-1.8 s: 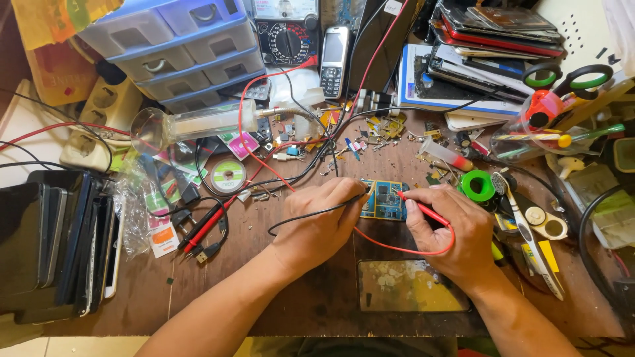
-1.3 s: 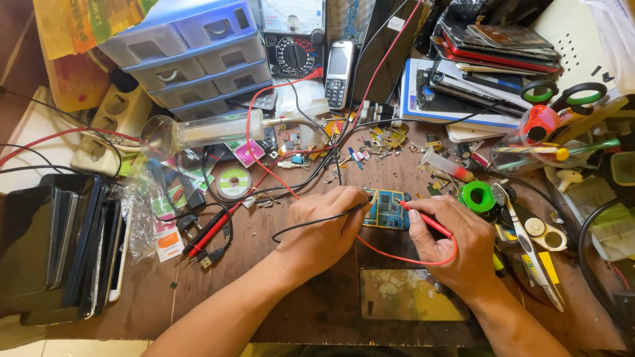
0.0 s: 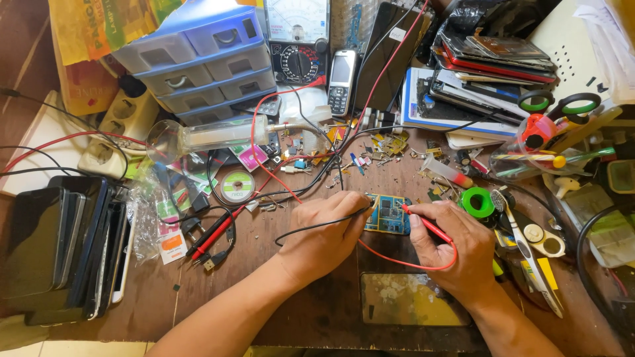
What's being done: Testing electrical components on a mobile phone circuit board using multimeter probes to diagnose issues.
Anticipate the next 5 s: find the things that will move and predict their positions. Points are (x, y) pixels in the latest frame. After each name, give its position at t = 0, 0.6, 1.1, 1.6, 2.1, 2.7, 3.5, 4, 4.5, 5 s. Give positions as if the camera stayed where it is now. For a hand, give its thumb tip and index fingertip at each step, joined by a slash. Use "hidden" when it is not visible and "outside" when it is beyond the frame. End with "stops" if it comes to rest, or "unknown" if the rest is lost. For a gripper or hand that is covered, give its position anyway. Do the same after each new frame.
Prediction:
red multimeter probe: (431, 226) (430, 225) (430, 226) (430, 227) (432, 226) (441, 229) (439, 237) stops
right hand: (415, 214)/(409, 213) (415, 215)/(409, 213) (416, 215)/(410, 213) (415, 216)/(411, 212) (417, 214)/(413, 212) (427, 217)/(420, 215) (426, 227)/(418, 225) stops

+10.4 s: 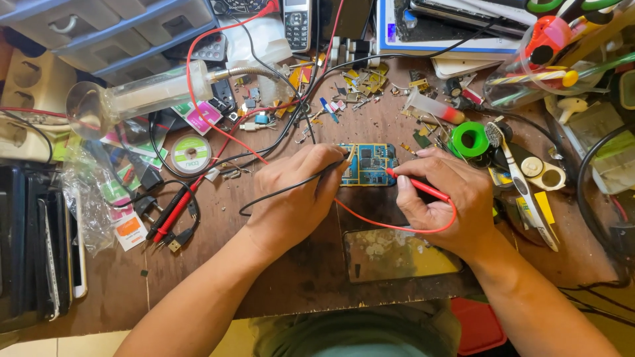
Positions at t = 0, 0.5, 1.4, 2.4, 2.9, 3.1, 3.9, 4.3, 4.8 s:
red multimeter probe: (420, 185) (413, 172) (447, 143) (424, 160) (421, 158) (420, 159) (416, 159) stops
black multimeter probe: (334, 165) (323, 155) (326, 153) (340, 157) stops
blue phone circuit board: (365, 165) (360, 158) (361, 151) stops
left hand: (339, 162)/(340, 163) (337, 154)/(332, 151) (336, 153)/(332, 148) (351, 161)/(347, 151) stops
right hand: (396, 174)/(396, 174) (395, 161)/(389, 154) (432, 132)/(422, 126) (403, 156)/(392, 150) (398, 155)/(389, 151) (395, 155)/(388, 151) (392, 158)/(384, 153) stops

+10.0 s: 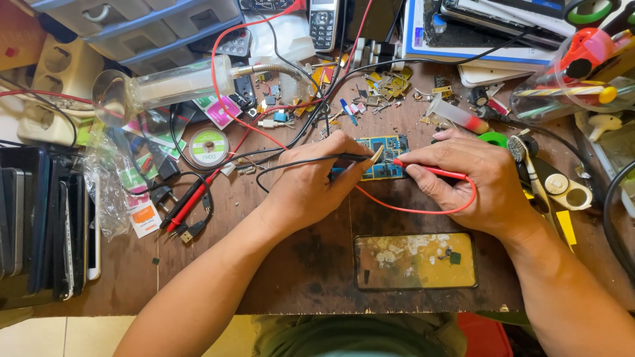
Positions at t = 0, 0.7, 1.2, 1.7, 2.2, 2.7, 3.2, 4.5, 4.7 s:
red multimeter probe: (432, 171) (432, 170) (432, 170) (448, 174) (438, 179) (434, 177) stops
right hand: (409, 166)/(401, 160) (411, 166)/(401, 161) (411, 167)/(401, 162) (427, 168)/(416, 167) (413, 175)/(403, 171) (412, 175)/(403, 169) (405, 176)/(397, 165) stops

